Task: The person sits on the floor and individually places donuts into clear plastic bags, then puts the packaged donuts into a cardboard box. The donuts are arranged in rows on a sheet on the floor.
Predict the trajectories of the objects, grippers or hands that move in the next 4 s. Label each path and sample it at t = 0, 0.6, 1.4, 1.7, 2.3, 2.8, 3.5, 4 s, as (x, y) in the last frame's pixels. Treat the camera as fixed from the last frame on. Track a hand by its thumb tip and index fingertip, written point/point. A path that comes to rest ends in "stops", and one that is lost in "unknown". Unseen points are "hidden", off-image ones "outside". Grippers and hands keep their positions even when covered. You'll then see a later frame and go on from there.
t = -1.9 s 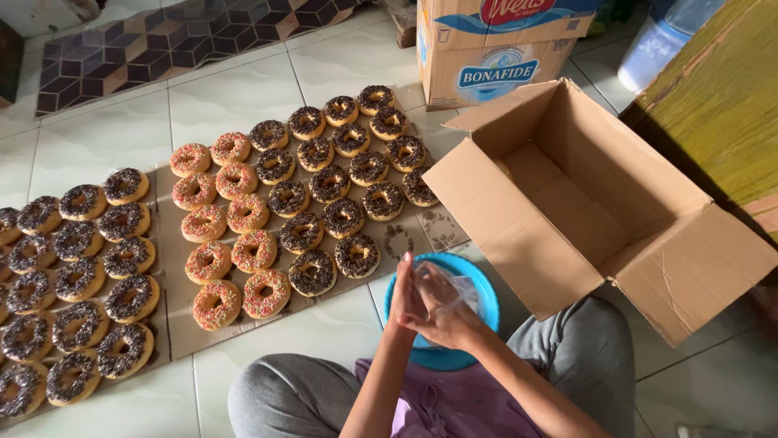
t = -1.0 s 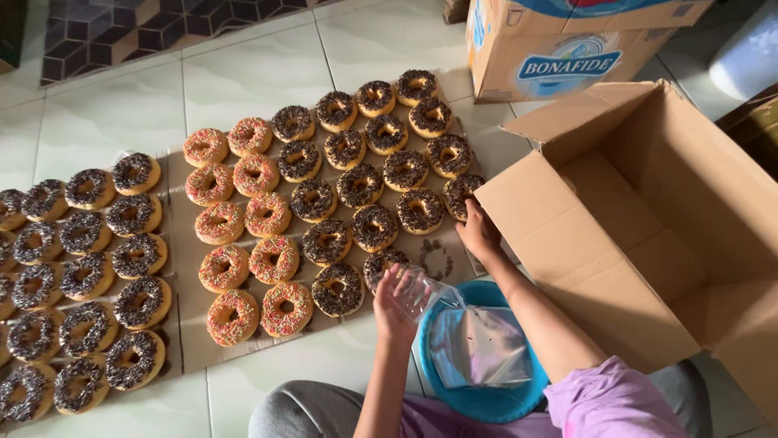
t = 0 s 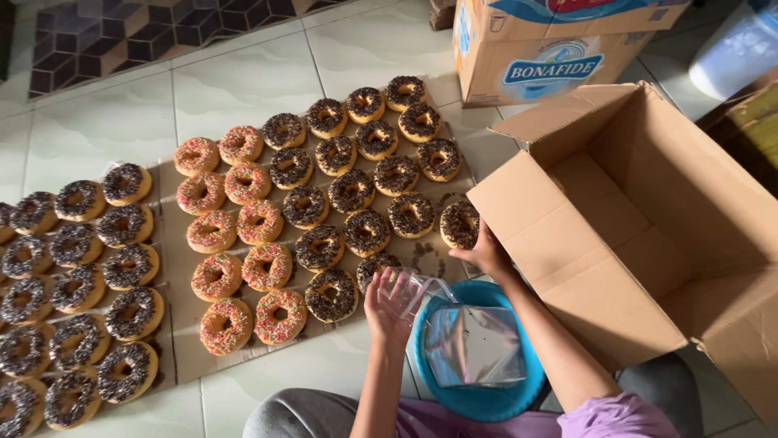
chocolate sprinkle donut: (461, 225) (470, 315) (490, 346) (484, 335) (462, 308) (461, 322) (421, 310) (457, 324)
clear plastic bag: (416, 293) (389, 280) (488, 359) (485, 349) (466, 321) (466, 342) (423, 321) (459, 334)
left hand: (374, 277)/(390, 267) (339, 291)/(359, 275) (458, 338)/(482, 325) (473, 344)/(483, 324) (465, 335)/(452, 309) (407, 326)/(469, 304) (372, 319)/(419, 292) (423, 314)/(455, 311)
right hand: (451, 251)/(481, 207) (469, 355)/(511, 284) (479, 397)/(546, 340) (483, 391)/(543, 335) (510, 334)/(503, 337) (481, 404)/(478, 388) (549, 411)/(540, 415) (496, 356)/(499, 351)

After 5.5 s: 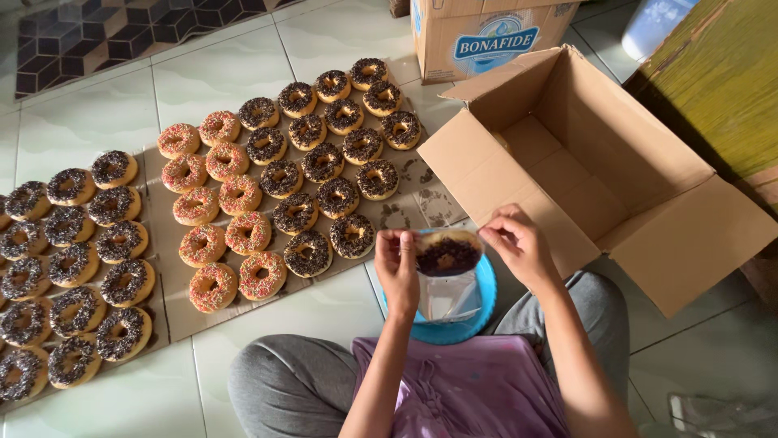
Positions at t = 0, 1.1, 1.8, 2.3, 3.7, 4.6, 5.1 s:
chocolate sprinkle donut: (447, 253) (477, 223) (503, 131) (503, 139) stops
clear plastic bag: (446, 251) (477, 220) (503, 131) (503, 139) stops
clear plastic bag: hidden hidden hidden (436, 276) (436, 272) (445, 301) (427, 289)
left hand: (407, 234)/(408, 238) (389, 218)/(415, 205) (456, 285)/(444, 255) (442, 271)/(443, 268) (404, 251)/(355, 241) (442, 253)/(443, 243) (430, 257)/(445, 259)
right hand: (482, 230)/(481, 231) (473, 235)/(479, 223) (511, 121)/(517, 114) (511, 135)/(506, 136) (464, 253)/(459, 251) (462, 248)/(471, 265) (469, 267)/(411, 273)

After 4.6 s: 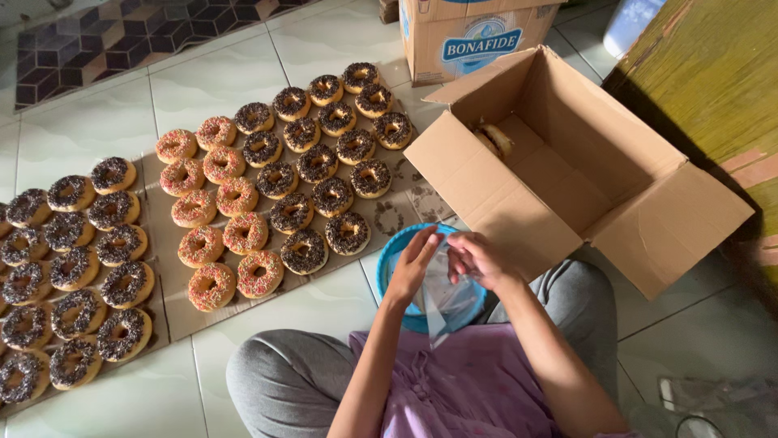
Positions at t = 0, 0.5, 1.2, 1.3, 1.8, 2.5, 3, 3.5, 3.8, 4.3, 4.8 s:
chocolate sprinkle donut: (371, 179) (371, 179) (371, 179) (371, 179) (371, 179) (387, 181) (384, 182) (385, 178) (389, 175) (416, 228) (443, 226)
clear plastic bag: (440, 290) (423, 279) (436, 258) (432, 255) (354, 215) (364, 229) (367, 231) (364, 228) (367, 224) (358, 209) (383, 219)
left hand: (436, 243)/(437, 233) (426, 250)/(440, 252) (401, 225)/(406, 208) (402, 226)/(408, 211) (315, 207)/(331, 202) (331, 215)/(350, 206) (333, 215)/(351, 206) (332, 213)/(351, 205) (335, 211)/(355, 205) (314, 217)/(334, 211) (343, 220)/(360, 200)
right hand: (455, 237)/(464, 253) (462, 250)/(406, 257) (397, 283)/(405, 235) (392, 283)/(405, 235) (385, 191)/(397, 152) (392, 209)/(412, 152) (387, 204)/(393, 149) (390, 203)/(408, 148) (383, 190)/(405, 143) (408, 247)/(440, 194) (439, 248)/(472, 194)

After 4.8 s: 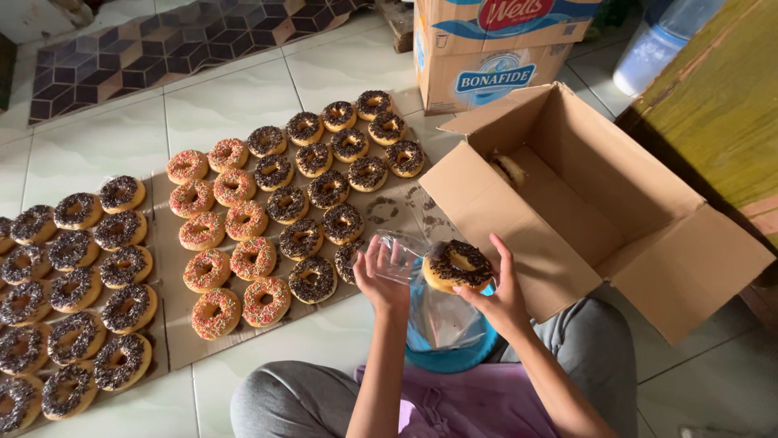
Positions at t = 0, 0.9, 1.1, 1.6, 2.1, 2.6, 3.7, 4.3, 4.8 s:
chocolate sprinkle donut: (458, 266) (450, 268) (439, 266) (414, 258) (432, 252) (427, 269) (406, 275) (438, 300) (448, 287)
clear plastic bag: (397, 257) (449, 268) (438, 268) (416, 264) (432, 260) (428, 275) (408, 278) (439, 297) (449, 282)
left hand: (358, 257)/(375, 236) (437, 270)/(444, 256) (430, 268)/(438, 256) (425, 269)/(416, 253) (406, 269)/(414, 266) (394, 266)/(425, 254) (367, 271)/(397, 260) (402, 284)/(408, 279) (416, 262)/(422, 264)
right hand: (457, 291)/(491, 237) (445, 294)/(496, 251) (447, 305)/(485, 252) (458, 292)/(484, 259) (450, 290)/(451, 284) (434, 321)/(432, 309) (448, 296)/(463, 300) (456, 269)/(459, 269) (480, 263)/(471, 258)

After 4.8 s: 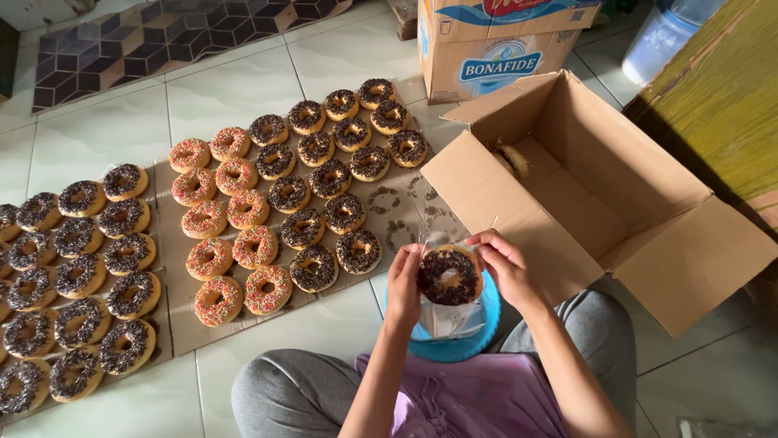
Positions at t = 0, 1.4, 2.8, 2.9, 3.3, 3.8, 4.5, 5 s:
chocolate sprinkle donut: (449, 275) (446, 276) (461, 273) (455, 276) (422, 262) (563, 143) (523, 148) (524, 153)
clear plastic bag: (449, 270) (446, 272) (458, 271) (454, 273) (420, 261) (558, 142) (523, 148) (524, 153)
left hand: (416, 249)/(422, 252) (409, 243)/(409, 247) (409, 250)/(421, 234) (413, 245)/(435, 237) (375, 242)/(396, 236) (424, 242)/(436, 243) (452, 299)/(446, 285) (452, 301)/(447, 291)
right hand: (481, 251)/(471, 246) (481, 259)/(480, 255) (488, 234)/(485, 238) (478, 234)/(478, 233) (500, 232)/(497, 224) (559, 162)/(574, 151) (519, 131)/(507, 134) (521, 233)/(480, 239)

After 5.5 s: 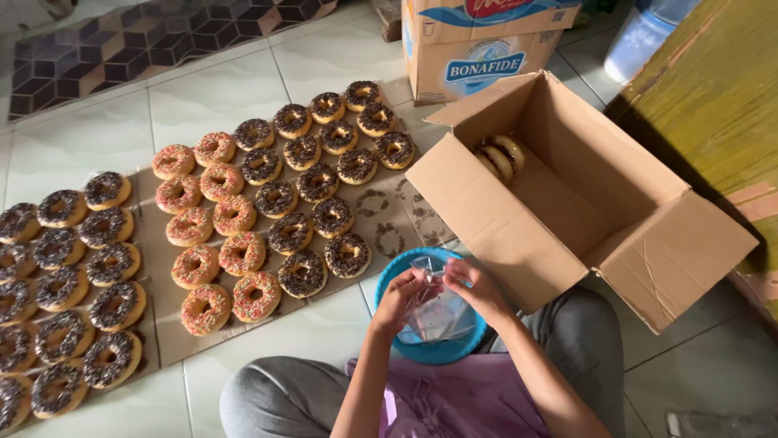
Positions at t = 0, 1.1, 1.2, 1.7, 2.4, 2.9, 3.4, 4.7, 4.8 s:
clear plastic bag: (430, 294) (435, 299) (437, 298) (439, 301) (436, 303) (435, 304) (431, 310) (430, 283) (423, 278)
left hand: (418, 278)/(424, 280) (423, 272)/(421, 275) (421, 270)/(419, 275) (434, 279)/(428, 280) (429, 284)/(424, 266) (431, 287)/(427, 277) (438, 271)/(442, 274) (401, 254)/(403, 242) (395, 250)/(404, 238)
right hand: (446, 279)/(448, 262) (462, 275)/(458, 276) (465, 268)/(460, 271) (449, 293)/(453, 278) (437, 285)/(439, 261) (435, 285)/(441, 282) (427, 313)/(429, 290) (386, 318)/(400, 253) (382, 316)/(391, 255)

